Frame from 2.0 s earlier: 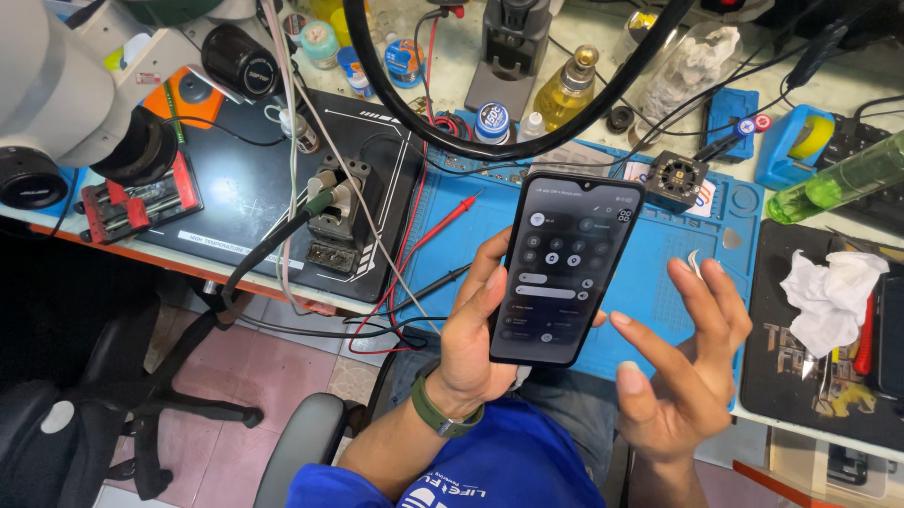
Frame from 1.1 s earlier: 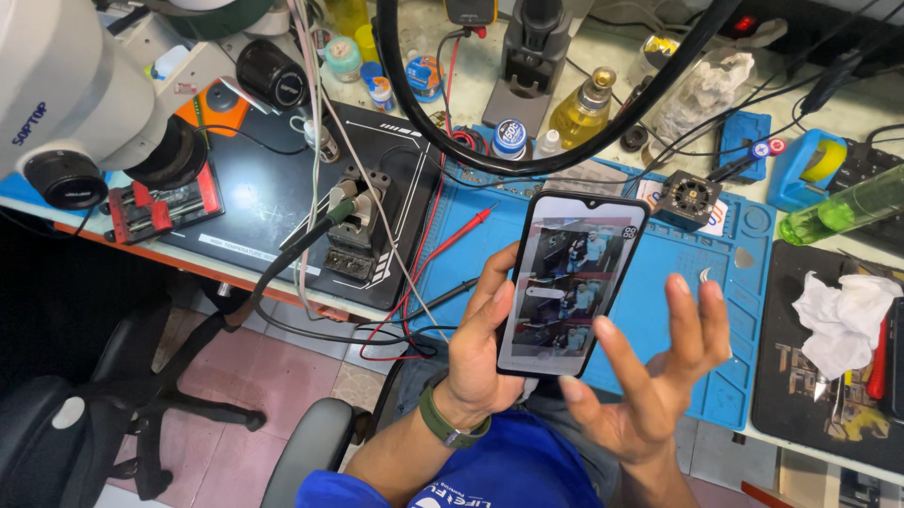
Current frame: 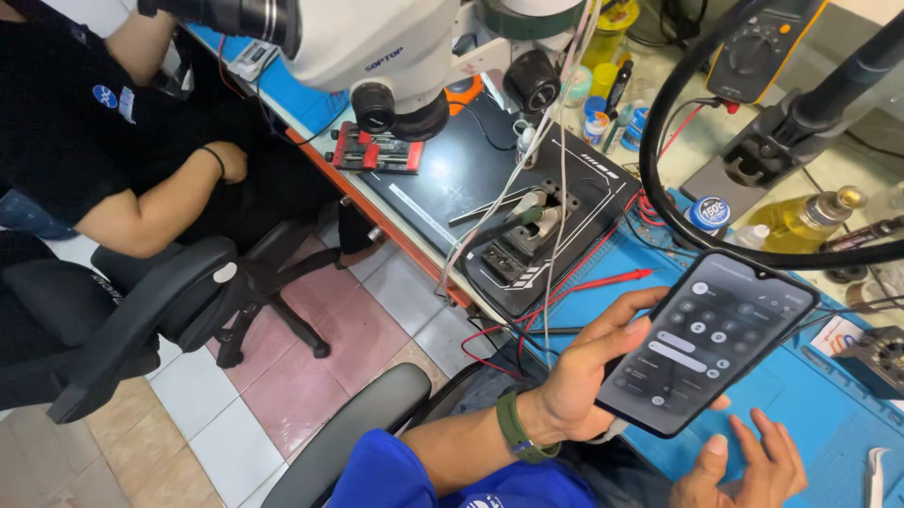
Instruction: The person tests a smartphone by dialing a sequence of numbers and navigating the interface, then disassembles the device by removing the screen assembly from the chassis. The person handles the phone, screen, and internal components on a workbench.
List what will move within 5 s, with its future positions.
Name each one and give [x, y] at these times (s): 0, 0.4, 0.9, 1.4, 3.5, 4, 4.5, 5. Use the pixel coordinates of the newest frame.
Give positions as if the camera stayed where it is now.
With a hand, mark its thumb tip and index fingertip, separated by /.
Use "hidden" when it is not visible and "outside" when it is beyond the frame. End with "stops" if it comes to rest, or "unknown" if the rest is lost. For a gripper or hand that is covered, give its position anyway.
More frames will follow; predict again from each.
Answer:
black smartphone: [705, 343] [691, 350] [700, 356] [714, 357] [545, 322] [562, 315] [581, 322] [676, 355]
left hand: [642, 321]/[674, 307] [631, 325]/[674, 298] [641, 325]/[683, 302] [655, 323]/[696, 302] [488, 300]/[546, 273] [504, 294]/[553, 262] [520, 298]/[575, 266] [609, 325]/[660, 300]
right hand: [717, 433]/[732, 423] [709, 432]/[725, 419] [705, 430]/[716, 416] [703, 429]/[715, 416] unknown

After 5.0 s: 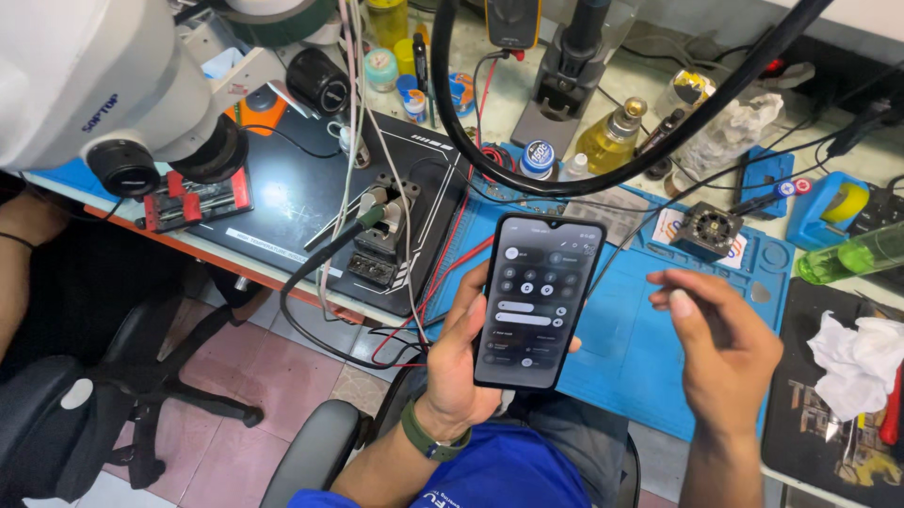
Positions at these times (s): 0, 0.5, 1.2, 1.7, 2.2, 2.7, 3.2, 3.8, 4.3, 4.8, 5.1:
black smartphone: [538, 302] [590, 301] [535, 286] [527, 285] [530, 292] [543, 288] [543, 292] [532, 310] [532, 307] [549, 304] [591, 299]
left hand: [473, 299]/[512, 257] [533, 294]/[563, 255] [480, 279]/[513, 243] [474, 275]/[507, 241] [477, 282]/[513, 244] [491, 275]/[527, 238] [496, 280]/[533, 252] [478, 294]/[515, 259] [481, 293]/[517, 261] [501, 287]/[537, 262] [542, 281]/[584, 253]
right hand: [672, 297]/[669, 274] [672, 347]/[675, 328] [674, 327]/[696, 283] [801, 315]/[845, 282] [726, 308]/[739, 278] [623, 315]/[617, 318] [634, 305]/[631, 300] [834, 33]/outside unknown

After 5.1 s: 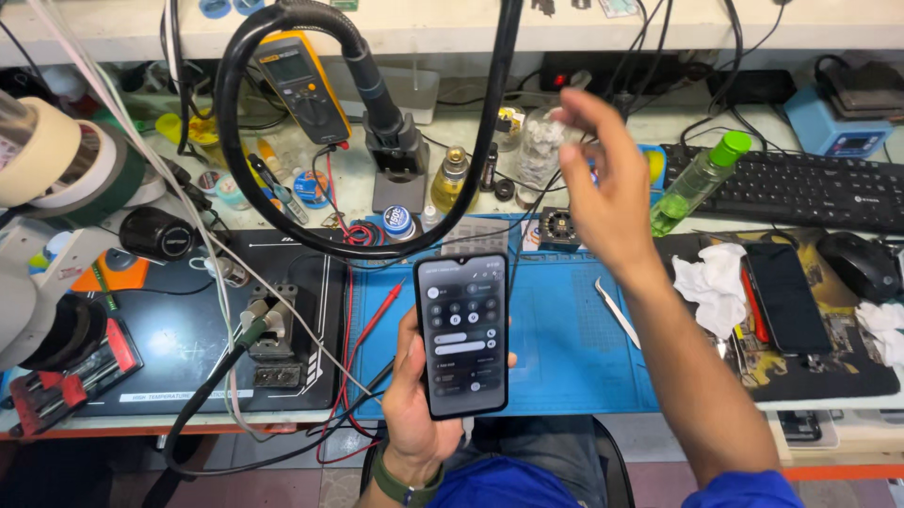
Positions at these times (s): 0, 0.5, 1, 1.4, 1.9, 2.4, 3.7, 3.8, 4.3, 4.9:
black smartphone: [463, 334] [551, 260] [437, 337] [423, 320] [446, 342] [527, 377] [559, 328] [553, 326] [557, 335] [549, 343]
left hand: [414, 337]/[446, 296] [482, 264]/[512, 209] [380, 336]/[415, 292] [369, 324]/[405, 282] [383, 356]/[422, 303] [471, 384]/[507, 333] [493, 338]/[522, 287] [490, 334]/[522, 286] [491, 346]/[524, 294] [487, 347]/[518, 301]
right hand: [571, 155]/[571, 104] [595, 167]/[592, 122] outside outside [526, 23]/outside outside [531, 427]/[546, 355] [533, 431]/[551, 359] [576, 406]/[591, 346] [537, 475]/[535, 425]

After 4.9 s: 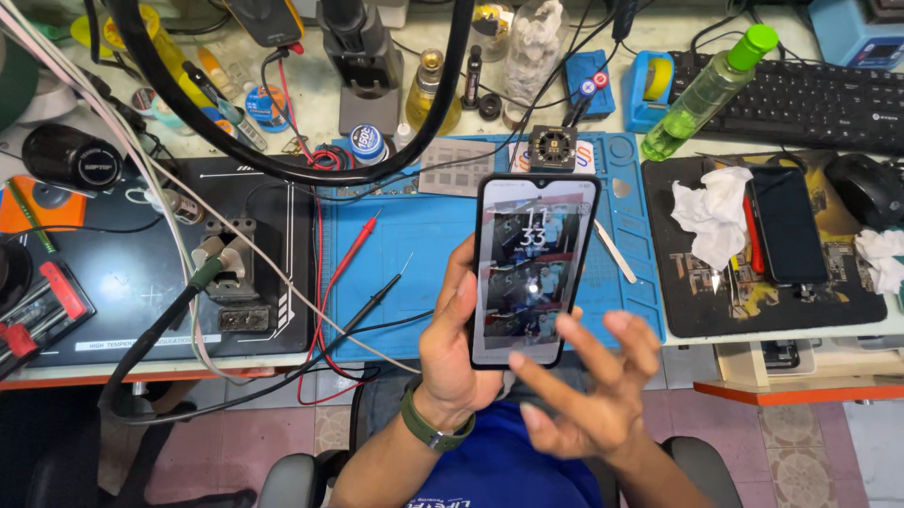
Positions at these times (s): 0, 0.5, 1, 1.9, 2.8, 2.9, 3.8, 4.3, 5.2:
black smartphone: [533, 271] [533, 271] [524, 266] [507, 268] [495, 263] [492, 260] [328, 303] [522, 275] [475, 249]
left hand: [464, 277]/[499, 227] [464, 279]/[499, 227] [459, 280]/[489, 232] [444, 284]/[479, 237] [429, 279]/[460, 223] [427, 278]/[458, 222] [265, 357]/[280, 284] [460, 293]/[486, 237] [415, 279]/[433, 220]
right hand: [517, 406]/[516, 356] [609, 350]/[604, 311] [510, 401]/[518, 358] [560, 358]/[548, 325] [558, 386]/[539, 346] [559, 384]/[541, 346] [369, 281]/[352, 262] [606, 290]/[610, 246] [485, 358]/[499, 348]

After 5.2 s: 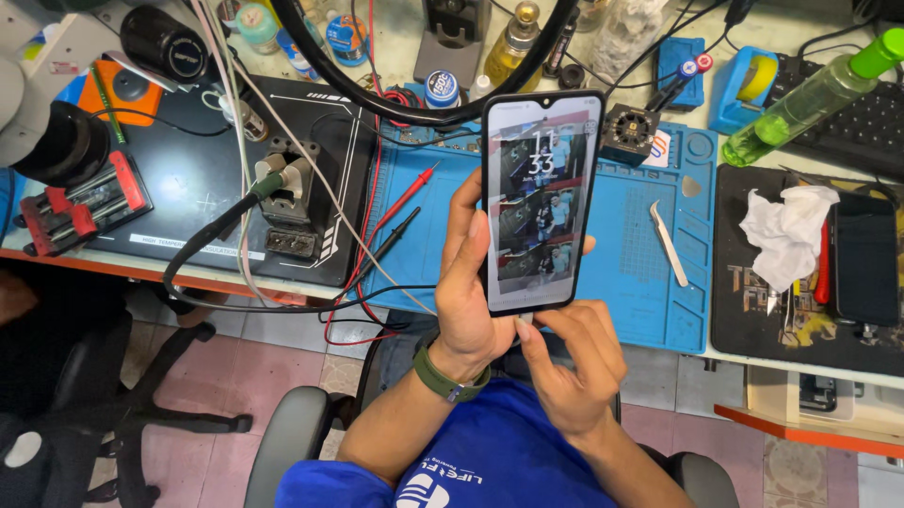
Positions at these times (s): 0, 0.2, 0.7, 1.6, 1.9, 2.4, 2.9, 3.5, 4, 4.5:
black smartphone: [540, 202] [508, 198] [431, 198] [328, 206] [408, 218] [473, 223] [491, 224] [430, 202] [454, 259] [452, 268]
white charging cable: [364, 251] [356, 242] [339, 228] [444, 329] hidden hidden hidden hidden hidden hidden
curved metal tweezers: [668, 244] [668, 244] [668, 244] [668, 244] [664, 237] [806, 281] stops
left hand: [474, 220]/[501, 165] [452, 223]/[470, 168] [383, 236]/[386, 171] [264, 241]/[308, 170] [349, 249]/[368, 180] [422, 238]/[435, 190] [435, 241]/[447, 195] [411, 238]/[425, 163] [394, 239]/[475, 199] [400, 252]/[451, 226]
right hand: [521, 319]/[538, 312] [509, 313]/[526, 302] [463, 315]/[478, 297] [601, 291]/[609, 272] [665, 258]/[676, 252] [605, 299]/[597, 262] [535, 271]/[528, 244] [490, 270]/[489, 233] [486, 233]/[472, 188] [438, 250]/[423, 206]

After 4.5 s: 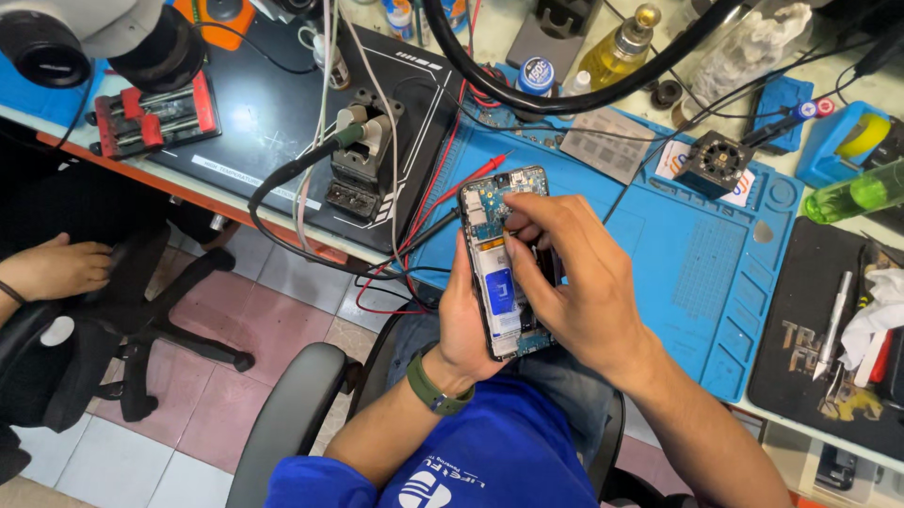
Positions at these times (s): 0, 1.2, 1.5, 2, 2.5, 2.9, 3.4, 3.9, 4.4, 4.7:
black smartphone: [508, 262] [514, 258] [511, 257] [499, 255] [533, 248] [542, 246] [545, 240] [547, 236] [552, 238] [554, 238]
left hand: [458, 235]/[518, 220] [464, 229]/[520, 210] [459, 222]/[517, 201] [432, 211]/[530, 194] [523, 337]/[546, 231] [533, 337]/[547, 226] [538, 337]/[551, 224] [543, 331]/[552, 221] [546, 331]/[554, 219] [551, 333]/[555, 218]
right hand: [508, 243]/[511, 194] [517, 229]/[505, 197] [519, 225]/[506, 193] [549, 337]/[541, 310] [560, 336]/[555, 307] [562, 346]/[561, 316] [564, 344]/[568, 314] [566, 338]/[567, 310] stops

